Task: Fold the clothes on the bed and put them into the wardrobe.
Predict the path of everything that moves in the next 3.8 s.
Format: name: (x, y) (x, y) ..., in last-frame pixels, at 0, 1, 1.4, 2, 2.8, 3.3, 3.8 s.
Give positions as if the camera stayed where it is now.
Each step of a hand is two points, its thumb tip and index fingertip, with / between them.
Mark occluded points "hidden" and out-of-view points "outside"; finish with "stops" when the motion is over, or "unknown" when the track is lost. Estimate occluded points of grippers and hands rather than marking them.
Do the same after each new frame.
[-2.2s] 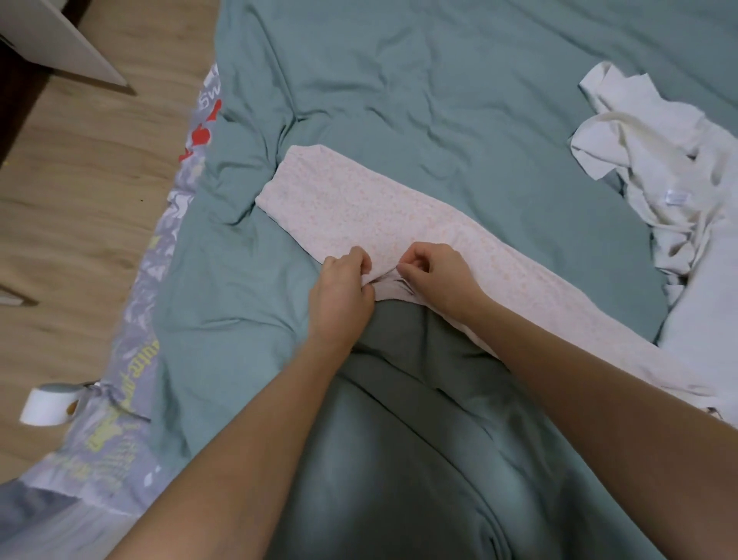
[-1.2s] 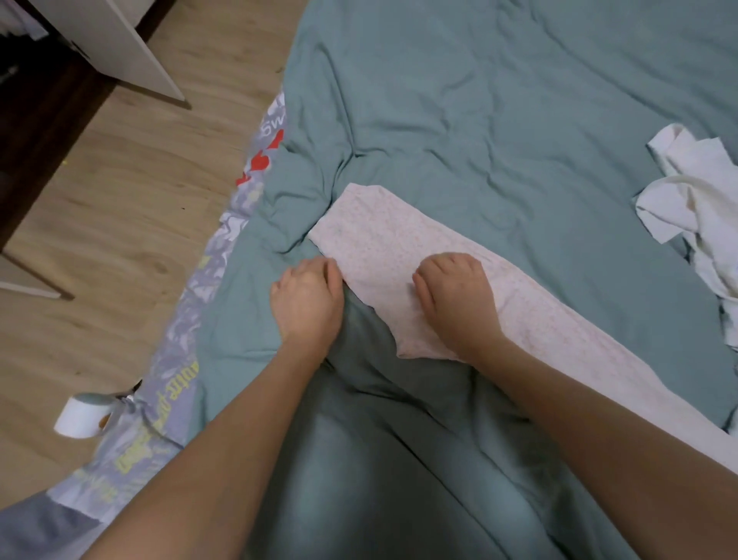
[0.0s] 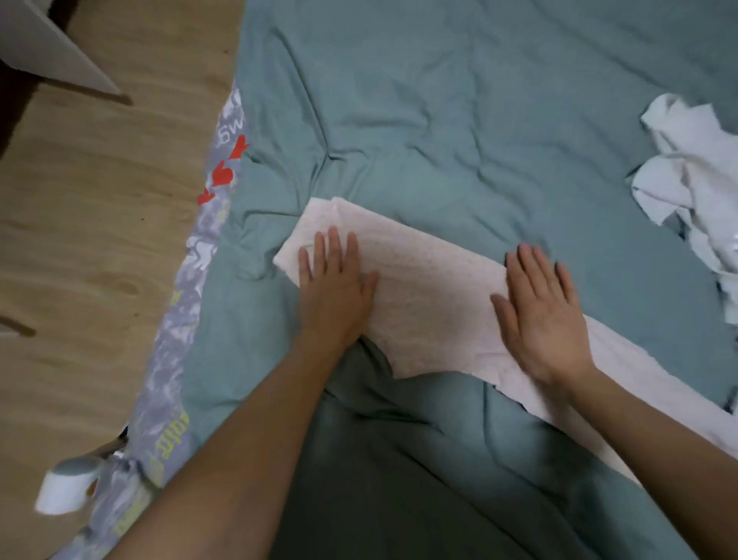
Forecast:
pale pink patterned pants: (473, 323) (532, 339) (590, 370) (566, 363) (591, 370) (612, 364) (650, 357)
left hand: (374, 271)/(350, 237) (694, 397)/(670, 382) outside outside/(724, 458) outside outside outside
right hand: (499, 294)/(512, 261) outside/(734, 433) outside outside outside outside outside

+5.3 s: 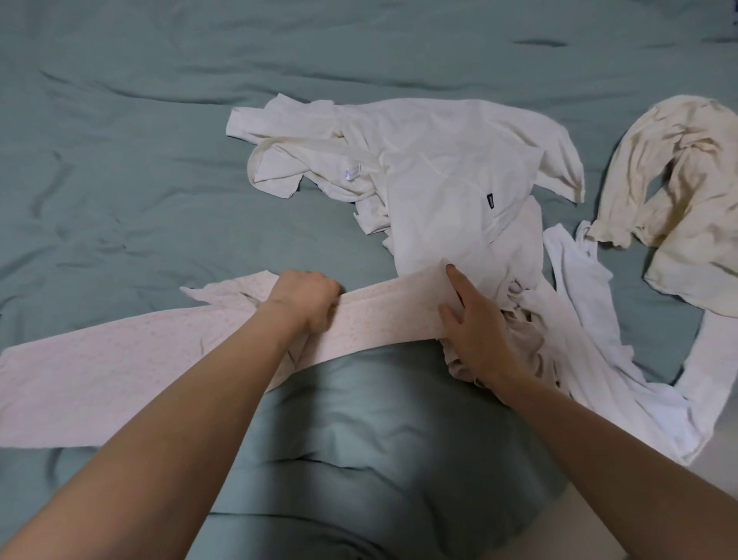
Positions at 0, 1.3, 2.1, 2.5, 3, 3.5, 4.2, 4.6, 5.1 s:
pale pink patterned pants: (190, 341) (247, 343) (212, 355) (231, 347) (249, 349) (202, 336) (262, 336) (263, 339) (278, 343)
left hand: (325, 302)/(335, 292) (213, 316)/(211, 302) (150, 320)/(140, 303) (191, 334)/(184, 317) (233, 308)/(232, 288) (324, 284)/(320, 288) (340, 277)/(329, 286) (333, 284)/(326, 289) (364, 285)/(357, 288)
right hand: (445, 300)/(449, 260) (301, 300)/(306, 300) (274, 299)/(271, 299) (291, 307)/(284, 303) (273, 294)/(268, 291) (406, 308)/(418, 308) (409, 271)/(416, 276) (418, 270)/(422, 281) (435, 282)/(442, 259)

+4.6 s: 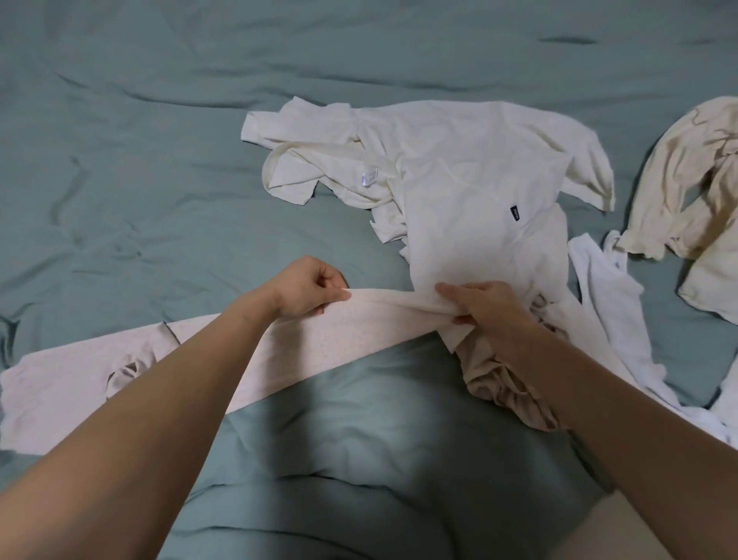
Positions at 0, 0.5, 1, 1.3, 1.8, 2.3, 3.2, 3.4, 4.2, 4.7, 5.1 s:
pale pink patterned pants: (277, 352) (293, 357) (286, 359) (296, 351) (305, 350) (330, 342) (260, 323) (269, 328) (259, 348) (179, 376) (206, 371)
left hand: (348, 295)/(341, 300) (380, 298)/(373, 301) (370, 271)/(349, 286) (372, 273)/(355, 287) (402, 266)/(396, 283) (468, 275)/(425, 288) (454, 280)/(461, 278) (449, 281)/(456, 281) (120, 382)/(112, 372) (104, 401)/(103, 403) (166, 365)/(168, 358)
right hand: (437, 284)/(441, 295) (455, 296)/(462, 271) (441, 271)/(432, 256) (442, 296)/(460, 286) (452, 270)/(453, 278) (468, 278)/(466, 286) (471, 325)/(481, 327) (480, 321)/(480, 325) (187, 394)/(192, 361) (195, 359)/(194, 370) (221, 366)/(223, 370)

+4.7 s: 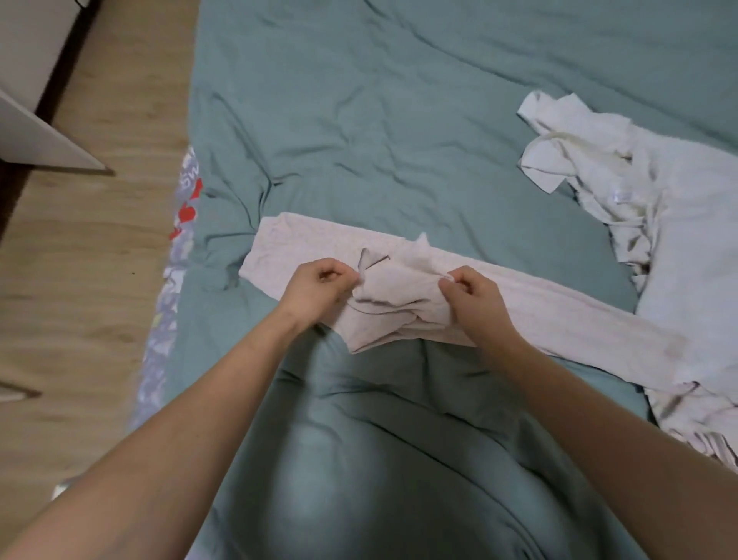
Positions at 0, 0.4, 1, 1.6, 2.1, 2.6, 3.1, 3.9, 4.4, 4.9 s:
pale pink patterned pants: (427, 289) (449, 295) (426, 297) (448, 293) (446, 295) (480, 296) (481, 309) (468, 277) (462, 275) (473, 272)
left hand: (359, 278)/(359, 279) (414, 274)/(414, 269) (333, 291)/(335, 293) (353, 272)/(349, 262) (358, 256)/(362, 255) (376, 268)/(361, 274) (500, 263)/(522, 256) (582, 295)/(572, 296) (578, 292)/(573, 294) (614, 323)/(608, 316)
right hand: (442, 282)/(442, 290) (463, 297)/(478, 302) (445, 275)/(441, 278) (341, 331)/(362, 307) (504, 300)/(505, 292) (409, 280)/(408, 286) (601, 288)/(591, 291) (661, 364)/(664, 380) (663, 344)/(647, 355) (661, 339)/(672, 367)

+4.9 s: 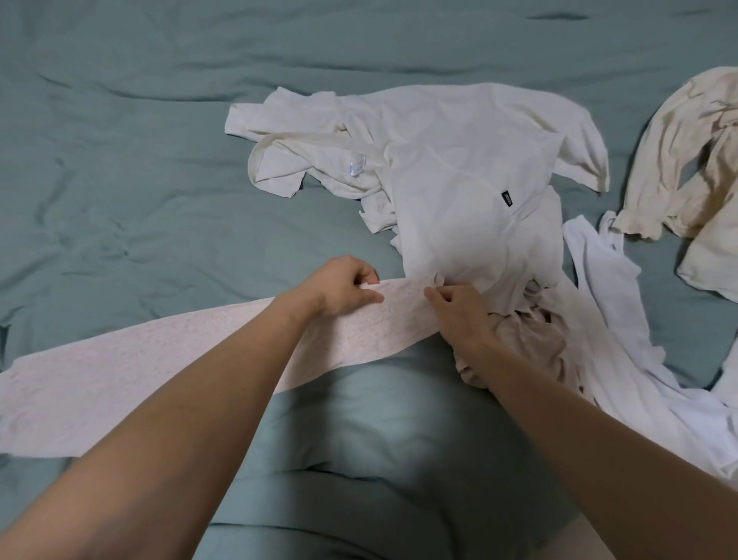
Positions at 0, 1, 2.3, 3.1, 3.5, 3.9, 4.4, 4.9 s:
pale pink patterned pants: (213, 329) (325, 315) (224, 338) (333, 308) (273, 371) (178, 395) (184, 393) (201, 375)
left hand: (384, 296)/(375, 293) (429, 231)/(433, 226) (340, 262)/(335, 266) (447, 241)/(437, 251) (253, 252)/(307, 284) (36, 330)/(104, 356) (128, 371)/(79, 398) (100, 365)/(96, 364)
right hand: (430, 287)/(437, 315) (428, 243)/(426, 249) (421, 253)/(438, 252) (552, 227)/(561, 235) (321, 258)/(338, 272) (120, 340)/(135, 356) (149, 333)/(136, 333) (162, 334)/(168, 333)

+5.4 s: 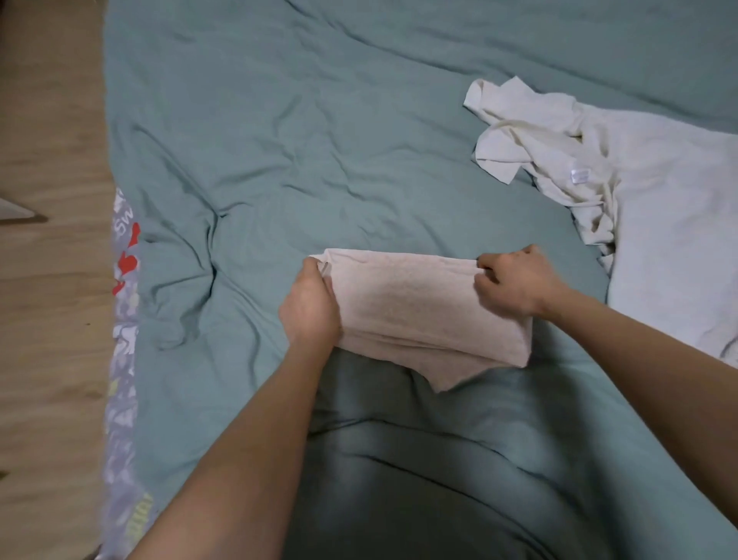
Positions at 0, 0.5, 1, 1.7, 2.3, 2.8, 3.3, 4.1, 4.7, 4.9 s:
pale pink patterned pants: (427, 312) (406, 305) (419, 303) (409, 296) (416, 307) (428, 302) (473, 297) (416, 315) (406, 319) (379, 314)
left hand: (321, 275)/(316, 274) (467, 314)/(443, 276) (497, 359)/(498, 320) (490, 310)/(480, 321) (537, 358)/(507, 344) (528, 346)/(520, 347) (544, 326)/(539, 339) (360, 290)/(343, 294) (357, 265)/(347, 282) (327, 252)/(321, 283)
right hand: (479, 266)/(490, 277) (514, 262)/(513, 266) (509, 348)/(517, 328) (526, 325)/(519, 319) (511, 284)/(507, 269) (533, 270)/(531, 269) (592, 241)/(565, 239) (372, 248)/(365, 245) (411, 249)/(428, 266) (447, 247)/(443, 282)

